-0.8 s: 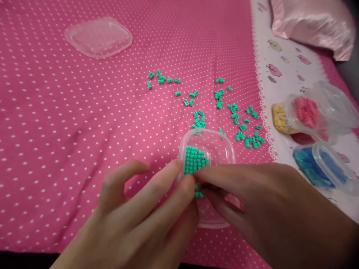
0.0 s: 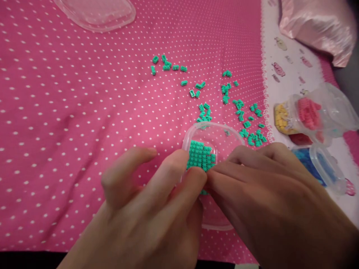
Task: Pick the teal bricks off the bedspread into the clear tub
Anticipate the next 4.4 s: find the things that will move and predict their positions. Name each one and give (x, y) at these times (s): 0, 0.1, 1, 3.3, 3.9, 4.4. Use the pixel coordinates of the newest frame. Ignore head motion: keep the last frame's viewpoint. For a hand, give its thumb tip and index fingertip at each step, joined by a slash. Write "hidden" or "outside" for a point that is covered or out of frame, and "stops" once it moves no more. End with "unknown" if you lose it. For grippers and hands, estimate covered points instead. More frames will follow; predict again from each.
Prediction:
clear plastic tub: (213, 176) (214, 176) (213, 176) (214, 182) (205, 179) (205, 178)
left hand: (187, 194)/(198, 202) (189, 197)/(201, 202) (189, 205)/(203, 199) (183, 192)/(192, 199) (181, 200)/(190, 187) (178, 197)/(185, 190)
right hand: (224, 183)/(217, 208) (222, 185)/(216, 207) (215, 188)/(215, 201) (273, 150)/(269, 146) (238, 160)/(232, 159) (236, 161)/(228, 161)

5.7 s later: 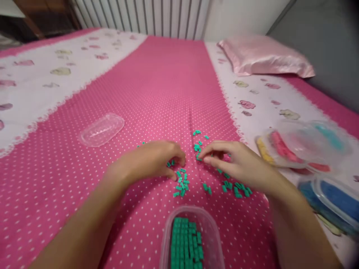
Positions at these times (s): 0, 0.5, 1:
left hand: (176, 170)/(182, 170) (188, 176)/(189, 180) (194, 196)/(193, 197)
right hand: (203, 156)/(198, 158) (191, 180)/(190, 179) (203, 200)/(198, 197)

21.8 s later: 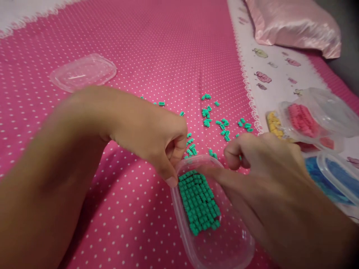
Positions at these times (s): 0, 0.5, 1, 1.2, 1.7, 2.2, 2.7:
left hand: (168, 179)/(161, 173) (169, 178)/(163, 173) (169, 174)/(161, 163) (172, 163)/(164, 165) (181, 141)/(182, 144) (201, 150)/(192, 135) (193, 162)/(201, 152)
right hand: (214, 178)/(209, 182) (210, 169)/(202, 179) (199, 172)/(202, 176) (212, 154)/(208, 155) (219, 125)/(202, 123) (200, 150)/(196, 155) (228, 186)/(220, 203)

